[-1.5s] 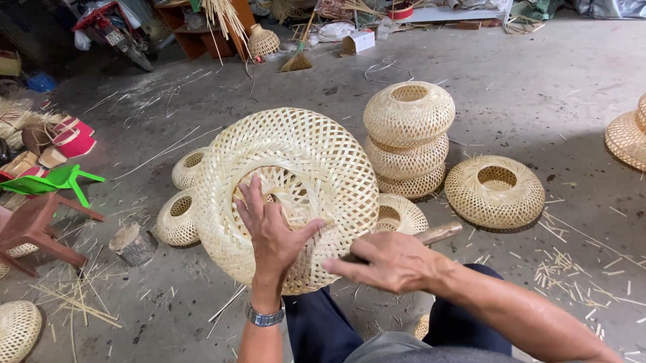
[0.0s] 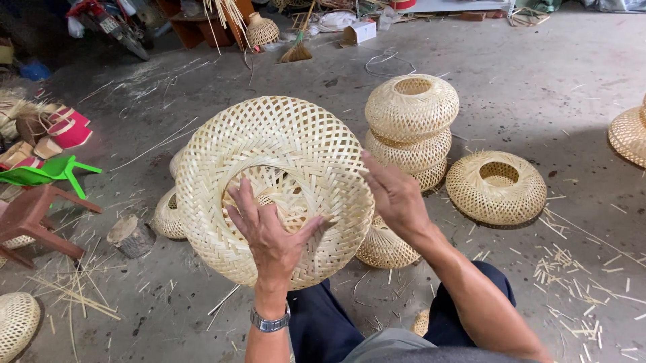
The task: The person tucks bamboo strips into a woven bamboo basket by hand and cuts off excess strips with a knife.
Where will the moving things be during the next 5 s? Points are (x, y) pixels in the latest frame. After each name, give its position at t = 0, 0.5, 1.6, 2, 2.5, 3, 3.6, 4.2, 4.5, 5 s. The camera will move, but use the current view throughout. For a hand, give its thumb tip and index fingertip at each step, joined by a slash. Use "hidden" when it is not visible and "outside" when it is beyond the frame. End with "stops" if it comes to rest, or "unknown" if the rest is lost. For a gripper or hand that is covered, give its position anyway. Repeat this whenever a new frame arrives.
round woven bamboo basket: (275, 192) (285, 180) (311, 219) (310, 219) (305, 210) (290, 185) (289, 181) (301, 192) stops
knife with wooden handle: hidden (401, 232) (398, 226) (396, 224) hidden hidden (406, 243) (409, 231) (411, 224) (414, 211)
left hand: (323, 219)/(281, 208) (302, 227)/(267, 213) (287, 219)/(286, 217) (291, 220)/(288, 218) (288, 218)/(281, 213) (294, 217)/(265, 208) (281, 211)/(266, 204) (291, 213)/(271, 203) stops
right hand: (362, 181)/(358, 160) (355, 227)/(366, 172) (347, 240)/(342, 215) (343, 249)/(335, 222) (354, 235)/(355, 209) (358, 220)/(365, 196) (374, 221)/(379, 204) (372, 220)/(357, 198) (374, 227)/(358, 206) (372, 229)/(358, 208)

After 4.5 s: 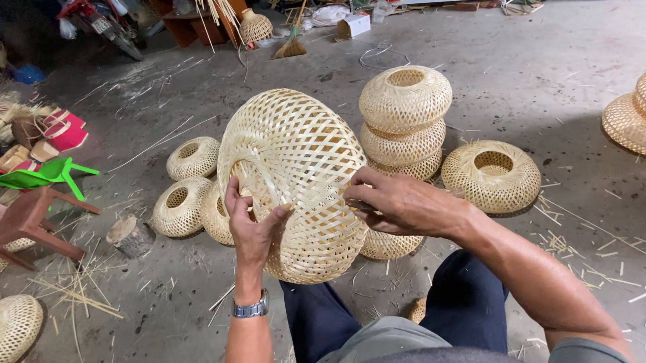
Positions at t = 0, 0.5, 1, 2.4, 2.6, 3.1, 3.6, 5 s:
round woven bamboo basket: (293, 186) (295, 187) (286, 171) (258, 169) (262, 171) (273, 173) (300, 171) (311, 176)
knife with wooden handle: (403, 214) (405, 200) (411, 216) hidden (387, 235) (386, 221) hidden (452, 211)
left hand: (285, 209)/(264, 196) (286, 208)/(266, 194) (282, 211)/(259, 192) (292, 211)/(254, 213) (295, 213)/(255, 213) (303, 214)/(261, 210) (321, 211)/(285, 207) (307, 206)/(280, 194)
right hand: (366, 218)/(350, 198) (364, 220)/(349, 199) (369, 195)/(375, 171) (373, 207)/(374, 180) (356, 210)/(367, 170) (356, 205)/(357, 171) (381, 198)/(383, 174) (393, 223)/(381, 178)

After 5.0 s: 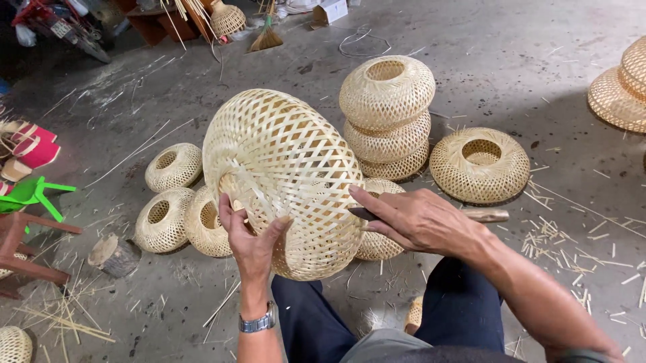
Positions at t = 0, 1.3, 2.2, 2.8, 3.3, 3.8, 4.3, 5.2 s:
round woven bamboo basket: (285, 185) (290, 187) (299, 196) (285, 186) (288, 188) (291, 180) (273, 176) (286, 183)
knife with wooden handle: (428, 215) (405, 210) (399, 212) (436, 218) (435, 215) (421, 228) (437, 205) (391, 211)
left hand: (282, 218)/(254, 206) (288, 223)/(254, 193) (290, 227)/(266, 194) (286, 218)/(252, 194) (288, 221)/(255, 196) (290, 221)/(260, 198) (284, 217)/(245, 197) (269, 197)/(255, 193)
right hand: (369, 231)/(352, 185) (379, 215)/(363, 186) (373, 232)/(350, 206) (373, 221)/(368, 176) (367, 224)/(353, 178) (370, 225)/(350, 196) (426, 166)/(434, 137) (360, 215)/(341, 191)

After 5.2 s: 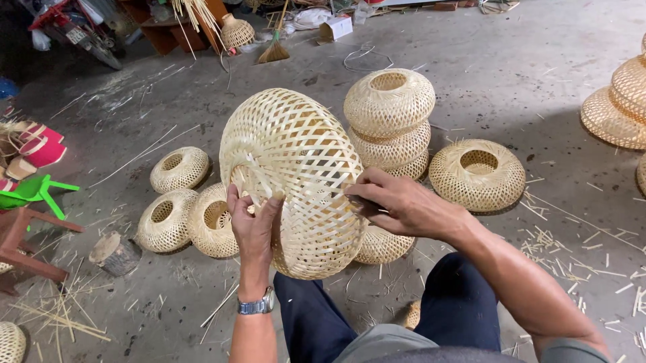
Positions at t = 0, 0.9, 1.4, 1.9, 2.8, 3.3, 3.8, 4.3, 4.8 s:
round woven bamboo basket: (293, 184) (290, 180) (276, 167) (267, 159) (267, 164) (251, 177) (241, 184) (240, 185) (245, 190)
knife with wooden handle: (394, 212) (392, 219) (396, 228) (392, 230) (387, 233) (381, 226) (367, 233) (357, 230) (363, 231)
left hand: (276, 198)/(261, 194) (283, 202)/(264, 200) (280, 208)/(256, 197) (292, 212)/(253, 199) (298, 215)/(256, 202) (289, 212)/(249, 214) (291, 214)/(244, 222) (297, 217)/(246, 225) (298, 217)/(247, 227)
right hand: (364, 215)/(347, 191) (350, 222)/(349, 196) (358, 196)/(369, 170) (361, 197)/(358, 168) (356, 200)/(357, 165) (360, 209)/(366, 183) (341, 218)/(352, 180) (327, 220)/(336, 175) (332, 219)/(325, 187)

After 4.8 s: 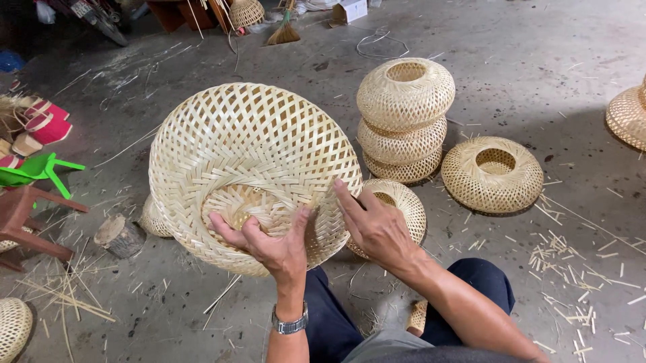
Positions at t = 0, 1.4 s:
round woven bamboo basket: (255, 178) (266, 162)
knife with wooden handle: (376, 228) (395, 229)
left hand: (309, 210)/(256, 217) (297, 199)/(248, 190)
right hand: (344, 213)/(339, 179) (365, 221)/(367, 172)

